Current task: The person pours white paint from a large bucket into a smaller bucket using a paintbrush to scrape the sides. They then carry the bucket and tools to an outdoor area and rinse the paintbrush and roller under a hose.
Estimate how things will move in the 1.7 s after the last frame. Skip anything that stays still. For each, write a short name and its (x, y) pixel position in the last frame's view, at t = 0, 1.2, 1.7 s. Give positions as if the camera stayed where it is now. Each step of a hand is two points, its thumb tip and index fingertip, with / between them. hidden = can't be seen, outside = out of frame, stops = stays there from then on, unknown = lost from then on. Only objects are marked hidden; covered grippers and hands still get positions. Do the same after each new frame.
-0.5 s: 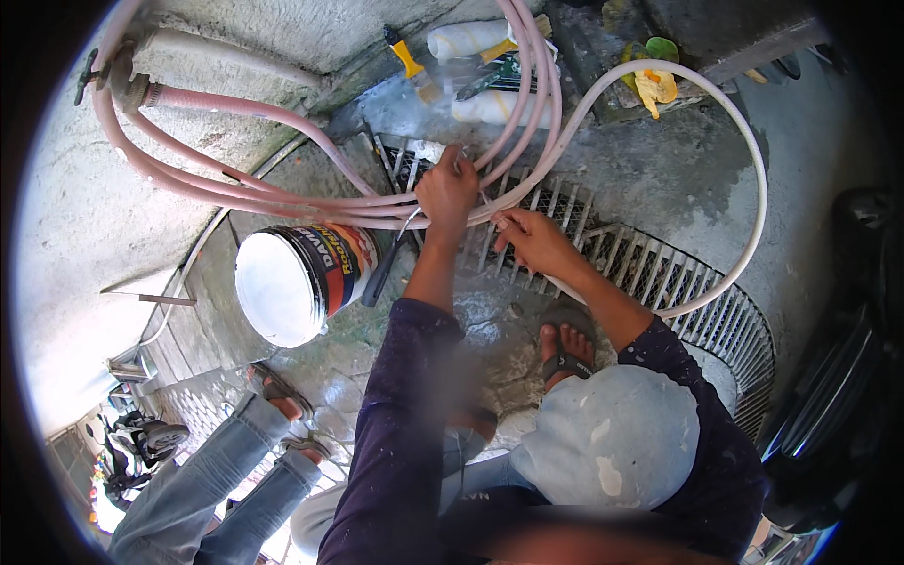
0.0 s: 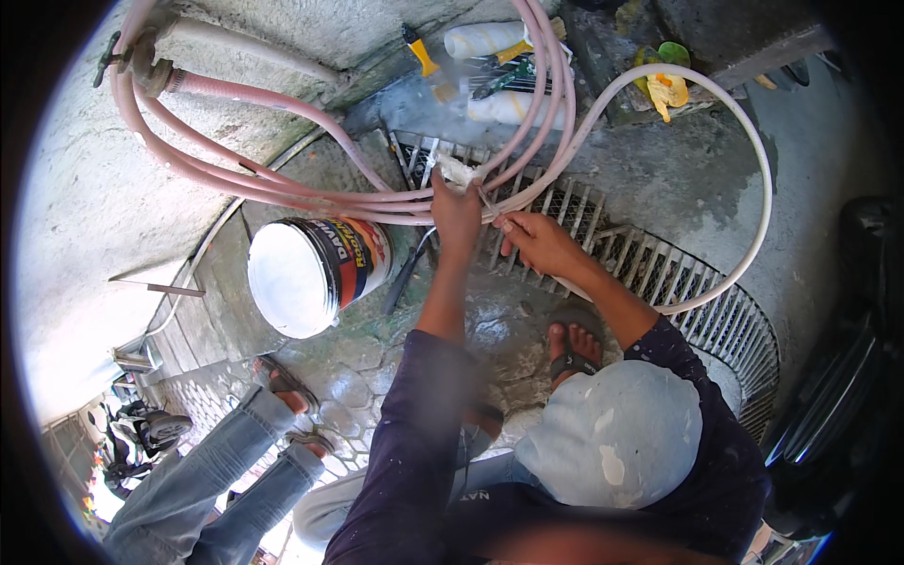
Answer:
left hand: (477, 179)/(439, 166) (480, 185)/(473, 204) (482, 186)/(475, 203)

